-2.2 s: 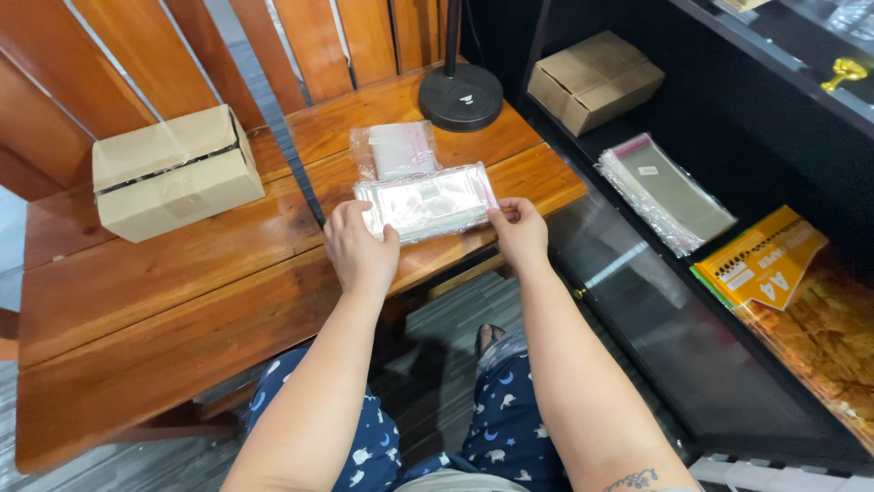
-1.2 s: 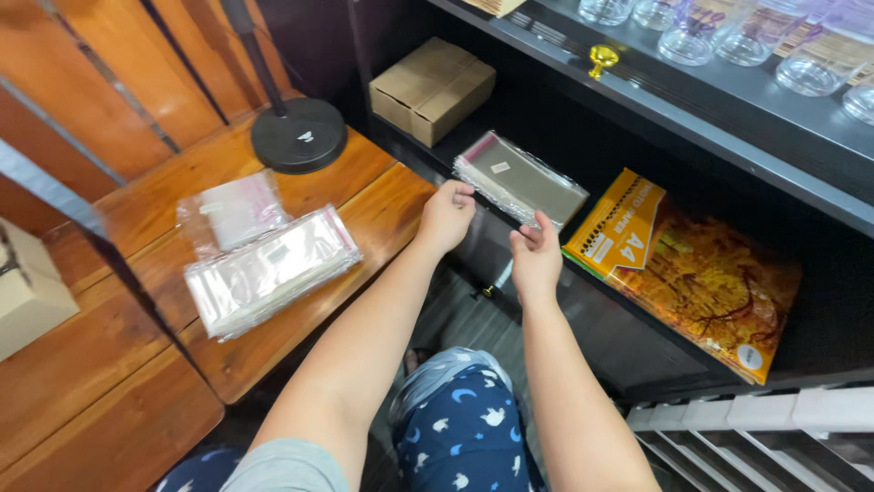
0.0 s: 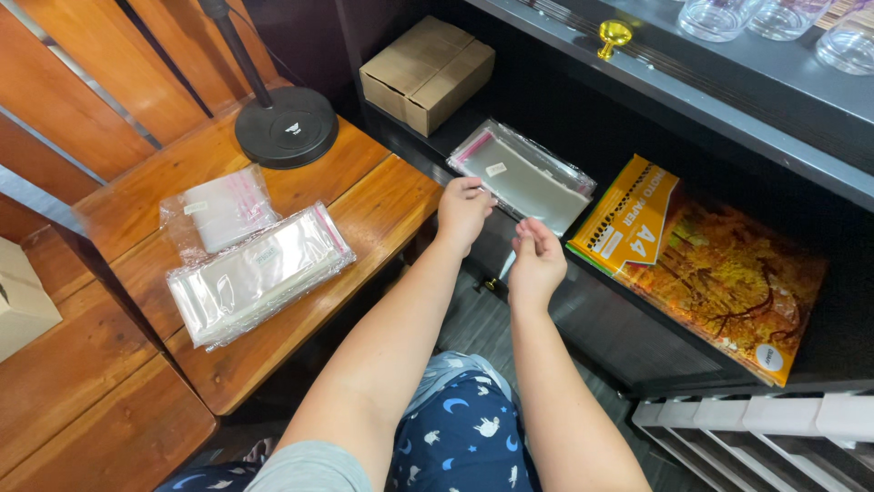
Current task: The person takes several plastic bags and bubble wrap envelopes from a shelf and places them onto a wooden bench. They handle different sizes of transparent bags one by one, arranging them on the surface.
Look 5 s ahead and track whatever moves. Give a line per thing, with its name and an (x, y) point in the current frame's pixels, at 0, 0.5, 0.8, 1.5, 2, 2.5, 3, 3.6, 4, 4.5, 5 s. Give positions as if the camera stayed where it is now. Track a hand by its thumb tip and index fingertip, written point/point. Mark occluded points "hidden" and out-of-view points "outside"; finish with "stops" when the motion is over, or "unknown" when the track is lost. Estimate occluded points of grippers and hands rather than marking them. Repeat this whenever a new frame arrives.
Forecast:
clear plastic bag pack with pink strip: (520, 179) (517, 190) (517, 190) (502, 189) (407, 194) (254, 227) (258, 261) (261, 266) stops
left hand: (489, 193)/(480, 182) (460, 179)/(434, 161) (458, 179)/(443, 163) (442, 193)/(426, 174) (335, 212)/(311, 197) (181, 295)/(135, 273) (205, 331)/(178, 315) (213, 331)/(194, 323) (193, 334)/(180, 319) (187, 331)/(176, 321) (200, 327)/(185, 322)
right hand: (525, 234)/(529, 219) (559, 235)/(563, 246) (557, 235)/(558, 240) (545, 240)/(555, 241) (469, 224)/(487, 205) (339, 233)/(347, 204) (332, 250)/(333, 221) (332, 247)/(343, 233) (337, 249)/(345, 233) (340, 250)/(348, 237) (339, 254)/(347, 241)

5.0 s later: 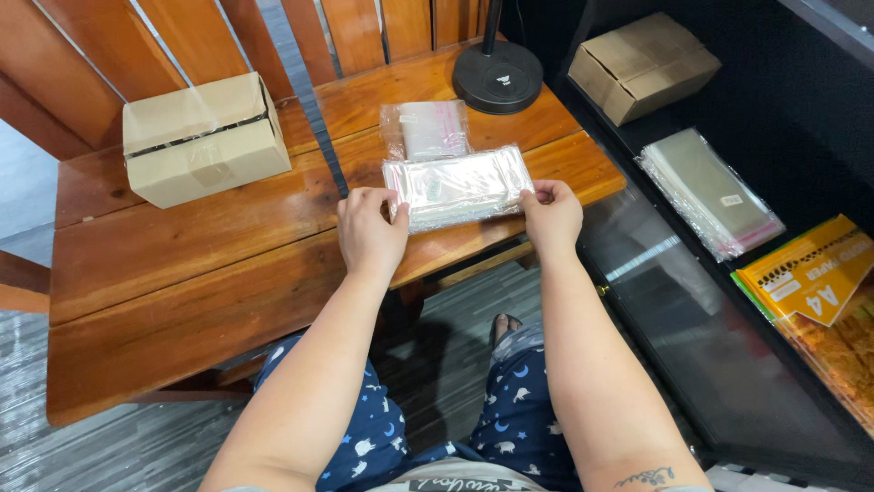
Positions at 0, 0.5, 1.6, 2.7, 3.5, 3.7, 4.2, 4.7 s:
left hand: (403, 210)/(394, 201) (427, 216)/(437, 205) (436, 221)/(431, 208) (445, 233)/(430, 207) (528, 204)/(529, 201) (593, 205)/(594, 200) (662, 202)/(670, 190) (686, 211)/(681, 192)
right hand: (524, 195)/(533, 187) (500, 199)/(500, 180) (493, 208)/(493, 194) (495, 208)/(492, 194) (677, 242)/(682, 236) (707, 262)/(718, 255) (693, 245)/(739, 232) (699, 237)/(726, 230)

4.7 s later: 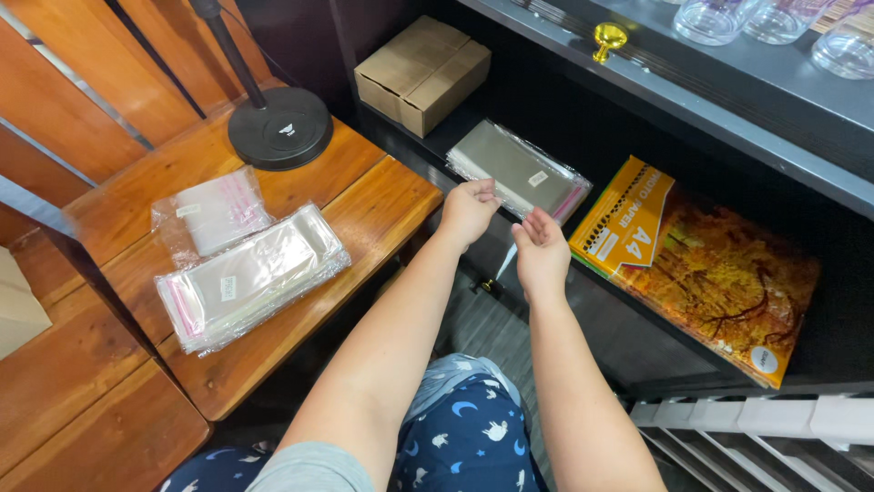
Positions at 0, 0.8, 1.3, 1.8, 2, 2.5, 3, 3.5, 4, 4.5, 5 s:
clear plastic bag pack with pink strip: (520, 172) (506, 186) (504, 189) (490, 196) (472, 194) (334, 210) (241, 255) (245, 269) stops
left hand: (500, 202)/(492, 184) (467, 197)/(437, 178) (459, 189)/(433, 169) (445, 203)/(415, 182) (422, 208)/(389, 184) (262, 248)/(219, 237) (165, 312)/(152, 314) (172, 329)/(160, 323) (169, 335)/(163, 329) (172, 336)/(164, 331) (182, 339)/(169, 334)
right hand: (514, 226)/(536, 209) (547, 233)/(568, 238) (548, 231)/(558, 234) (542, 240)/(555, 239) (533, 239)/(545, 239) (416, 230)/(429, 225) (319, 231)/(330, 223) (324, 239)/(333, 233) (333, 243)/(338, 239) stops

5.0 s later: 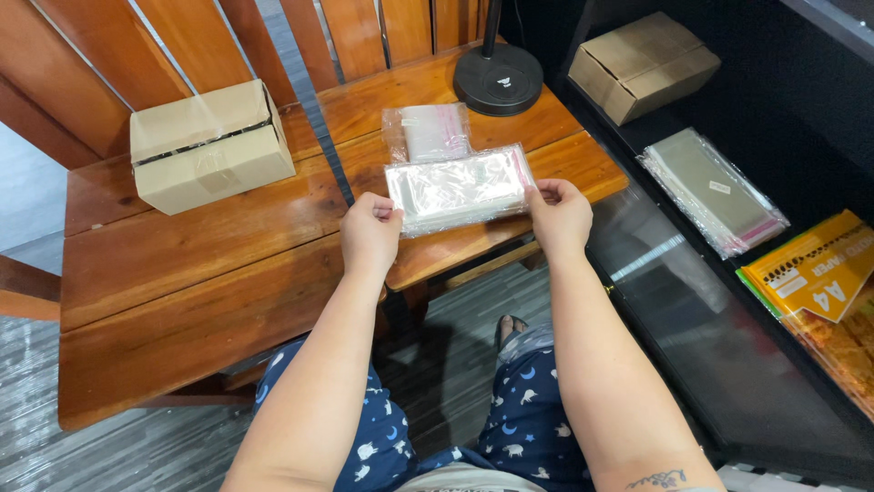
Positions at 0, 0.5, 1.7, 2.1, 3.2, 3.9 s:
left hand: (401, 217)/(392, 210) (401, 217)/(394, 211) (406, 215)/(401, 191) (411, 210)/(402, 192) (411, 209)/(402, 191) (480, 189)/(481, 178)
right hand: (530, 190)/(536, 186) (527, 195)/(535, 191) (526, 198)/(533, 193) (526, 195)/(534, 192) (528, 195)/(536, 192) (631, 196)/(630, 192)

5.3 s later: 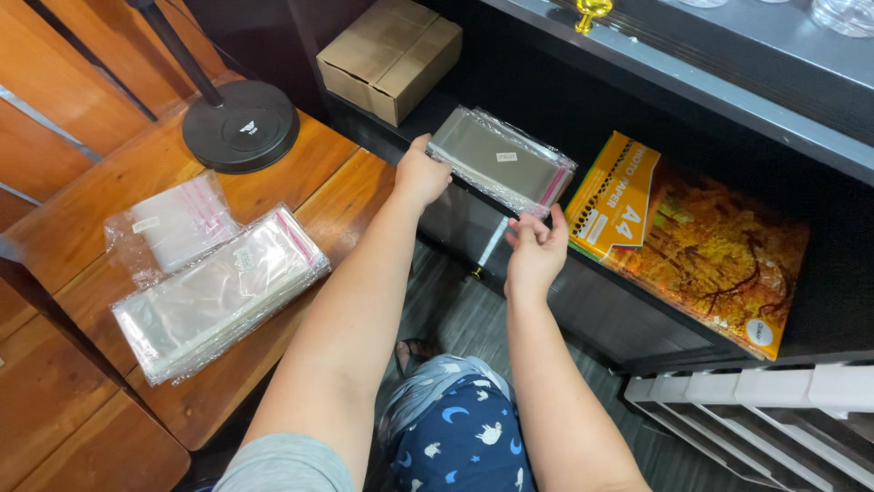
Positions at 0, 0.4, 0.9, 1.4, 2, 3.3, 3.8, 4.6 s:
clear plastic bag pack with pink strip: (501, 160) (491, 167) (483, 177) (465, 179) (288, 221) (207, 289) stops
left hand: (445, 168)/(426, 140) (432, 164)/(418, 148) (420, 169)/(412, 158) (400, 174)/(391, 161) (191, 266)/(175, 262) (140, 365)/(116, 354) (142, 372)/(116, 357) (145, 374)/(122, 361)
right hand: (524, 225)/(557, 209) (530, 229)/(545, 219) (528, 228)/(541, 226) (520, 235)/(531, 233) (389, 227)/(401, 214) (298, 254)/(304, 245) stops

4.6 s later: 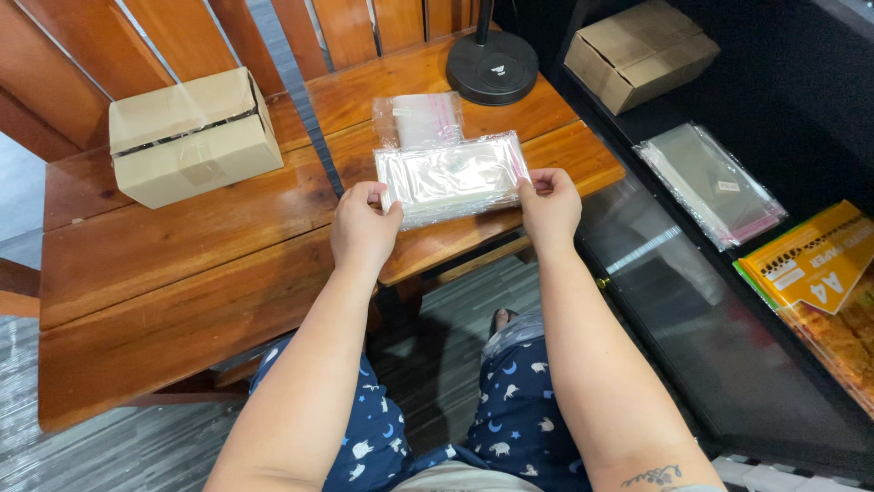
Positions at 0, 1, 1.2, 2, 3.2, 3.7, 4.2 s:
clear plastic bag pack with pink strip: (709, 184) (709, 184) (709, 184) (709, 184) (704, 187) (689, 196) (677, 192)
left hand: (399, 209)/(385, 195) (399, 209)/(385, 193) (410, 190)/(400, 170) (647, 169)/(646, 159) (661, 162)/(658, 141) (645, 158)/(643, 148) (639, 155)/(640, 143)
right hand: (521, 183)/(529, 177) (523, 181)/(533, 177) (582, 178)/(585, 178) (725, 245)/(749, 249) (726, 241)/(743, 242) (719, 247)/(726, 255) (704, 249)/(715, 255)

